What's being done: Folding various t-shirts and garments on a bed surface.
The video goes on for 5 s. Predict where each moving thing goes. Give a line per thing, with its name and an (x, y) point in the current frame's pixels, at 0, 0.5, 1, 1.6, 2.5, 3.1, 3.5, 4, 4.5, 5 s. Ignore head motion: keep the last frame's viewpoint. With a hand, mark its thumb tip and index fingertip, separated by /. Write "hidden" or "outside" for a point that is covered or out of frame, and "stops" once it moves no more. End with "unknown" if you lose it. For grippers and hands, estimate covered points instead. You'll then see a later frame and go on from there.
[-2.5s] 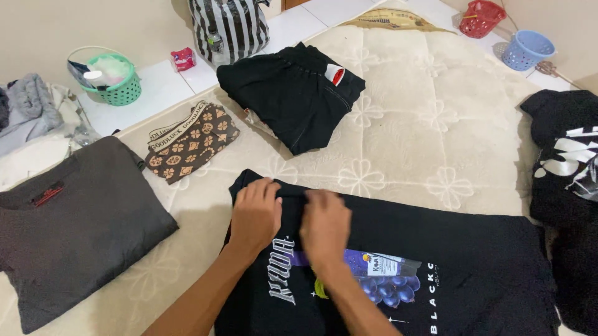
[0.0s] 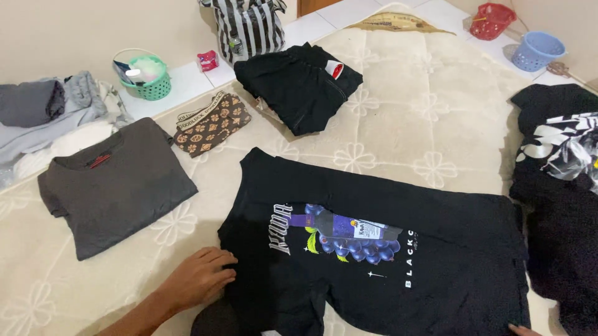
black t-shirt with purple grape print: (372, 252) (375, 243) (380, 231) (378, 228) (369, 225) (377, 224) (372, 225) (370, 221) (372, 222) (377, 219)
left hand: (229, 283)/(233, 274) (233, 255)/(238, 247) (242, 227)/(248, 210) (246, 223)/(248, 209) (242, 206)/(236, 209) (242, 215)/(233, 211) (239, 215)/(231, 213) (233, 212)/(226, 212) (259, 199)/(249, 196) (251, 195)/(244, 189)

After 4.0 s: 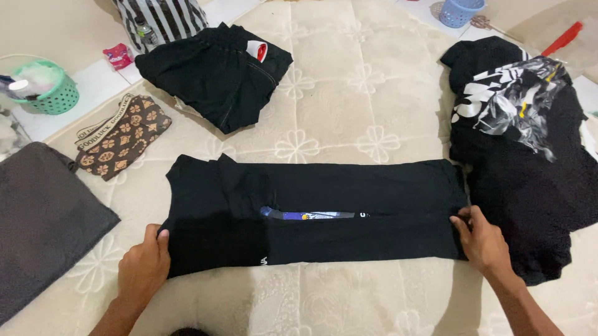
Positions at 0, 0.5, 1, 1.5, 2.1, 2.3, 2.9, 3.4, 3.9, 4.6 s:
left hand: (167, 234)/(160, 235) (194, 213)/(181, 212) (184, 210)/(175, 205) (183, 209)/(175, 203) (230, 244)/(223, 216) (235, 244)/(221, 214) (231, 243)/(220, 213) stops
right hand: (454, 219)/(465, 215) (461, 220)/(474, 221) (362, 223)/(367, 211) (357, 218)/(357, 210) (231, 259)/(238, 229) (267, 257)/(281, 221) (438, 248)/(455, 221) (278, 244)/(298, 208) (354, 240)/(368, 209) (324, 210)/(348, 180)

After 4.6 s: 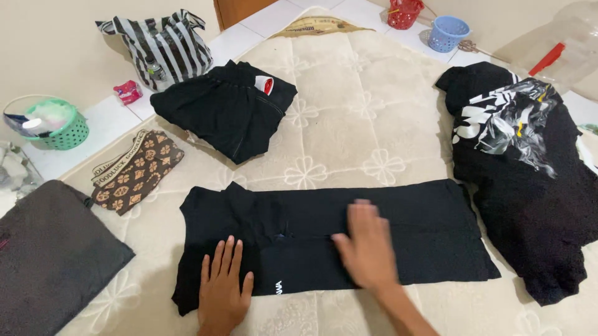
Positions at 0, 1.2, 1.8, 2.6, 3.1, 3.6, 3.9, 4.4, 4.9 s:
left hand: (249, 274)/(237, 243) (247, 276)/(236, 246) (252, 271)/(240, 241) (228, 216)/(217, 201) (231, 206)/(227, 191) (224, 186)/(228, 177) (228, 177)/(230, 173) (209, 213)/(214, 206) (214, 255)/(206, 266)
right hand: (341, 236)/(362, 206) (357, 216)/(366, 188) (342, 214)/(351, 195) (277, 216)/(285, 202) (279, 205)/(285, 201) (287, 195)/(291, 192) (280, 213)/(293, 197) (273, 225)/(273, 220) (275, 258)/(287, 251)

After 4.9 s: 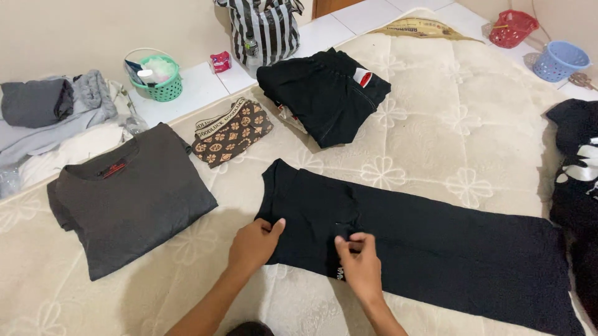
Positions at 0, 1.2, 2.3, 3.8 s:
left hand: (282, 222)/(269, 230) (278, 209)/(274, 209) (311, 222)/(303, 194) (325, 231)/(305, 197)
right hand: (335, 241)/(346, 239) (339, 239)/(358, 220) (308, 234)/(318, 213) (387, 276)/(414, 249)

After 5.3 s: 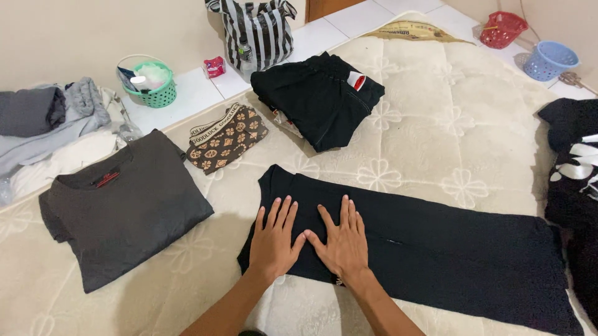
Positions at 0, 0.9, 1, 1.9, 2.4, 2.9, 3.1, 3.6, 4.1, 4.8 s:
black t-shirt with purple grape print: (402, 248) (402, 248) (402, 248) (402, 248) (402, 248) (402, 248) (402, 248) (402, 248) (416, 247) (417, 249)
left hand: (304, 234)/(294, 203) (301, 232)/(293, 202) (301, 232)/(293, 202) (297, 233)/(292, 203) (290, 233)/(290, 203) (298, 231)/(293, 202) (292, 231)/(287, 202) (338, 195)/(325, 182) (517, 223)/(512, 207) (513, 216)/(518, 209)
right hand: (307, 230)/(322, 203) (325, 244)/(337, 212) (337, 245)/(350, 213) (489, 251)/(513, 236) (272, 251)/(288, 219) (362, 257)/(375, 224) (432, 260)/(448, 232) (536, 284)/(561, 267) (551, 313)/(569, 308) (544, 305)/(551, 309)

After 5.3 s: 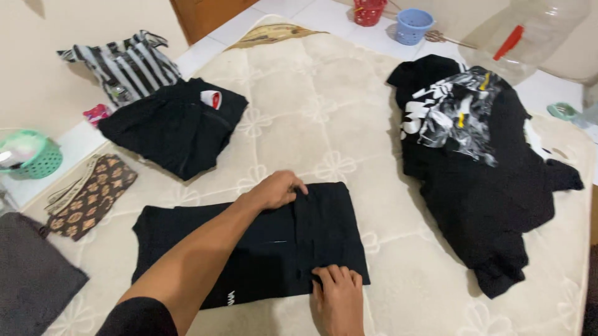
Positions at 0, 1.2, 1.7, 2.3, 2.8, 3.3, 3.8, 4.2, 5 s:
black t-shirt with purple grape print: (254, 247) (244, 247) (239, 251) (240, 252) (240, 250) (240, 251) (241, 250) (242, 251) (244, 246)
left hand: (292, 194)/(306, 190) (289, 193)/(285, 186) (338, 225)/(327, 193) (341, 207)/(345, 193) (339, 187)/(333, 187) (339, 187)/(329, 184) (335, 195)/(329, 178) (322, 222)/(308, 193) (323, 244)/(296, 215)
right hand: (317, 282)/(317, 270) (318, 277)/(324, 269) (324, 275)/(339, 248) (327, 297)/(346, 265) (326, 296)/(346, 265) (328, 296)/(346, 265) (329, 293)/(347, 262) (333, 281)/(346, 261) (321, 188)/(335, 168)

